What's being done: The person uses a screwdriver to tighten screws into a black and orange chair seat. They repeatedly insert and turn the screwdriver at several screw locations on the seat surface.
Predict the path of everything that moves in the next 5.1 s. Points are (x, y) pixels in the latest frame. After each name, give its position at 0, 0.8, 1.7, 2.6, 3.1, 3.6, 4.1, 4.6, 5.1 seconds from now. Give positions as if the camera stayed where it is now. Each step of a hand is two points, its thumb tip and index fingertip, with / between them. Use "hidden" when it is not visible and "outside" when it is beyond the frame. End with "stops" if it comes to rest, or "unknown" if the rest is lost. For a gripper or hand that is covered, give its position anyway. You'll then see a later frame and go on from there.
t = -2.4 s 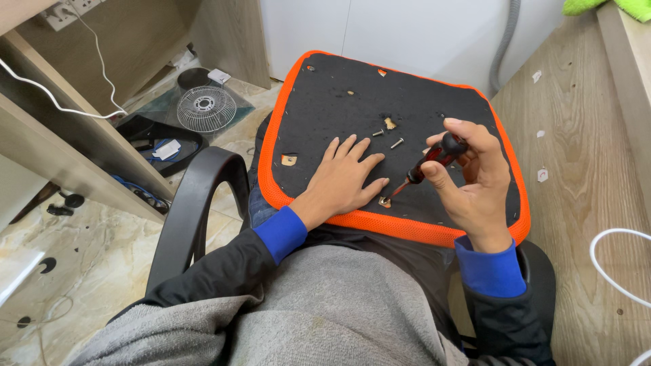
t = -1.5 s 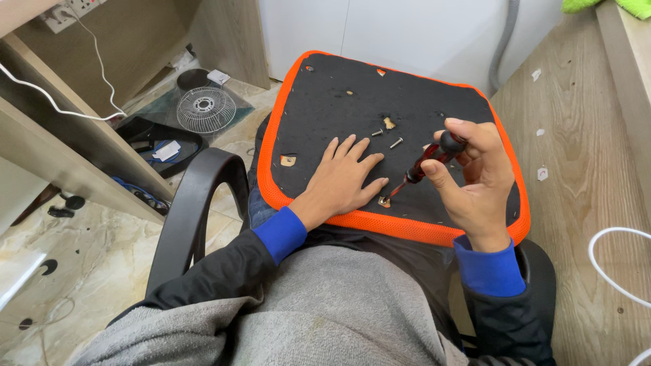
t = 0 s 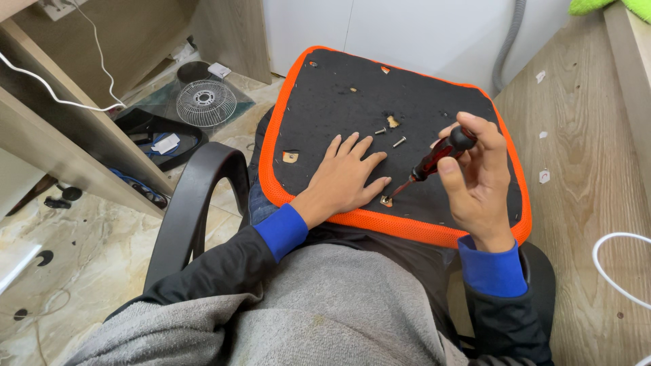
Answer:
right hand: (441, 160)/(462, 120) (440, 164)/(458, 128) (431, 163)/(461, 120) (432, 159)/(460, 122) (431, 160)/(460, 120) (441, 156)/(461, 122) (451, 155)/(464, 116) (449, 155)/(463, 117) (458, 156)/(467, 120)

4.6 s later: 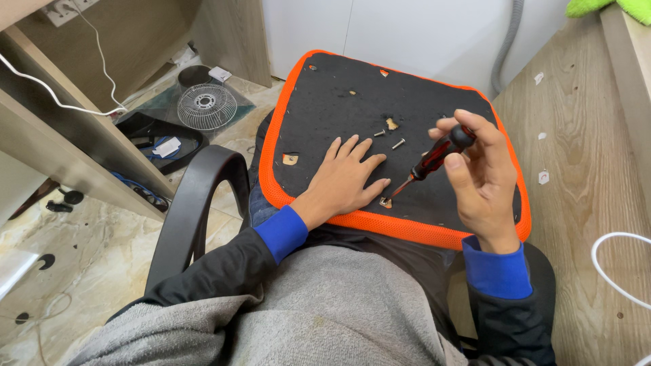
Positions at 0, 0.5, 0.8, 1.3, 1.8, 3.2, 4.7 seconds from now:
right hand: (447, 157)/(459, 119) (455, 157)/(463, 121) (437, 154)/(458, 123) (437, 156)/(457, 120) (435, 157)/(458, 123) (443, 160)/(461, 119) (428, 166)/(450, 125)

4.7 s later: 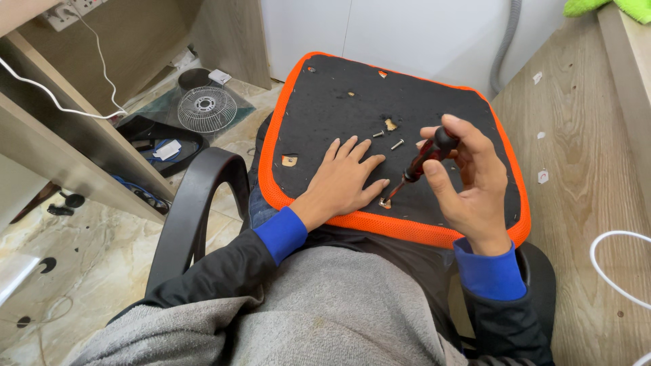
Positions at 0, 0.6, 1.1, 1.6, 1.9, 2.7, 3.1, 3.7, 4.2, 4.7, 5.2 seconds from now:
red and black screwdriver: (426, 158) (431, 160) (430, 156) (431, 154) (431, 159) (424, 161) (425, 162) (427, 160) (443, 154) (455, 166) (436, 149)
left hand: (384, 185)/(380, 157) (385, 184)/(380, 157) (386, 184)/(381, 157) (385, 183)/(381, 156) (386, 184)/(381, 157) (386, 184)/(381, 157) (385, 184)/(381, 157) (386, 184)/(381, 157) (386, 185)/(381, 158) (385, 184)/(381, 158) (383, 194)/(392, 172)
right hand: (426, 166)/(446, 124) (428, 160)/(450, 122) (431, 154)/(450, 115) (431, 159)/(451, 116) (423, 149)/(448, 112) (410, 161)/(434, 122) (419, 162)/(438, 124) (427, 160)/(443, 122) (466, 148)/(471, 119) (473, 145)/(468, 140) (439, 139)/(457, 111)

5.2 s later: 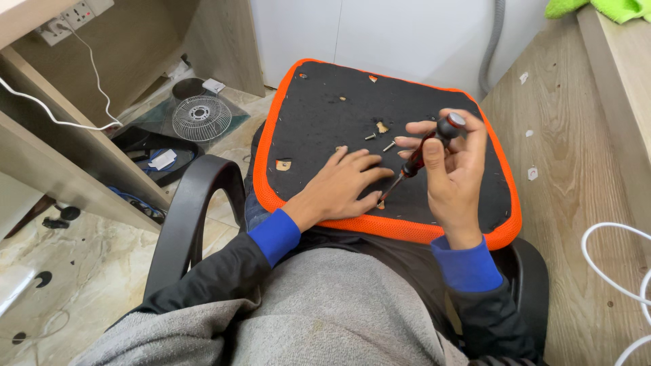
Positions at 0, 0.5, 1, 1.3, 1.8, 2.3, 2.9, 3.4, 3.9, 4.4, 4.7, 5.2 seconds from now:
red and black screwdriver: (426, 150) (414, 157) (407, 161) (410, 164) (406, 164) (402, 163) (410, 166) (412, 165) (412, 158) (413, 158) (413, 159) (406, 164)
left hand: (377, 196)/(386, 174) (377, 211)/(373, 201) stops
right hand: (429, 140)/(446, 113) (412, 159)/(428, 116) (405, 169)/(415, 130) (403, 166)/(417, 128) (409, 169)/(416, 135) (400, 173)/(408, 134) (397, 163)/(415, 131) (401, 159)/(417, 123) (411, 166)/(419, 124) (414, 163)/(426, 122) (412, 162)/(426, 121) (400, 174)/(414, 130)

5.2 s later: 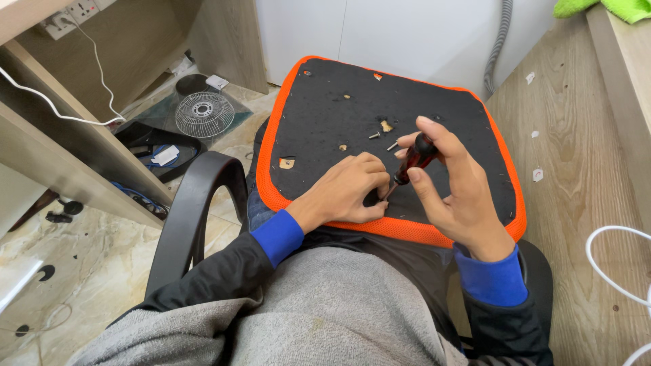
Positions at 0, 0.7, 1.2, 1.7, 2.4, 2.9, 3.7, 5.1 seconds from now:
red and black screwdriver: (413, 162) (416, 158) (416, 156) (413, 157) (417, 158) (413, 162) (421, 165) (426, 156)
black and orange chair seat: (389, 145) (390, 145) (389, 144) (390, 145) (389, 144) (391, 140) (397, 133) (383, 132)
left hand: (383, 208)/(375, 198) (383, 208)/(376, 199) (376, 213)/(375, 200) (392, 223)/(381, 201) (390, 211)/(389, 188) (393, 231)/(396, 185) (391, 240)/(400, 187) (393, 231)/(402, 174)
right hand: (407, 172)/(422, 127) (413, 163)/(431, 121) (417, 164)/(434, 122) (409, 159)/(428, 117) (424, 159)/(436, 121) (415, 169)/(425, 132) (422, 174)/(436, 131) (412, 158)/(444, 127)

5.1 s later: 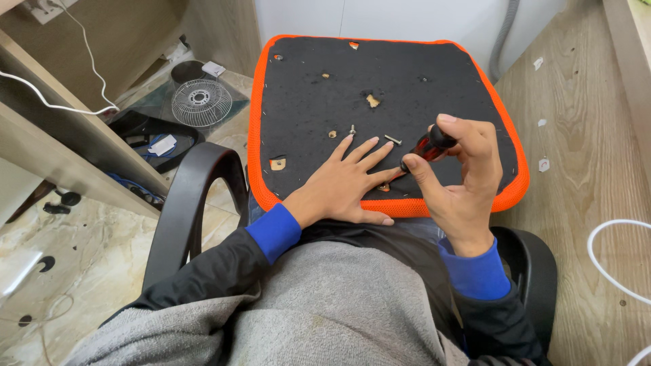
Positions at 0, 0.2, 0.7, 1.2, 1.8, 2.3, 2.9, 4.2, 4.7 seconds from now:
red and black screwdriver: (424, 150) (426, 147) (425, 146) (455, 139) (506, 148) (505, 159) (532, 165) (494, 137) (412, 154)
left hand: (391, 226)/(401, 168) (391, 227)/(402, 168) (390, 227)/(403, 168) (392, 228)/(404, 168) (387, 180)/(381, 141) (388, 179)/(380, 140) (318, 135)/(279, 96) (378, 200)/(375, 183) (373, 201)/(371, 193)
right hand: (409, 152)/(443, 119) (429, 154)/(448, 117) (434, 152)/(449, 109) (462, 131)/(503, 106) (488, 147)/(513, 136) (483, 157)/(520, 147) (501, 158)/(526, 185) (519, 115)/(526, 86) (406, 148)/(412, 110)

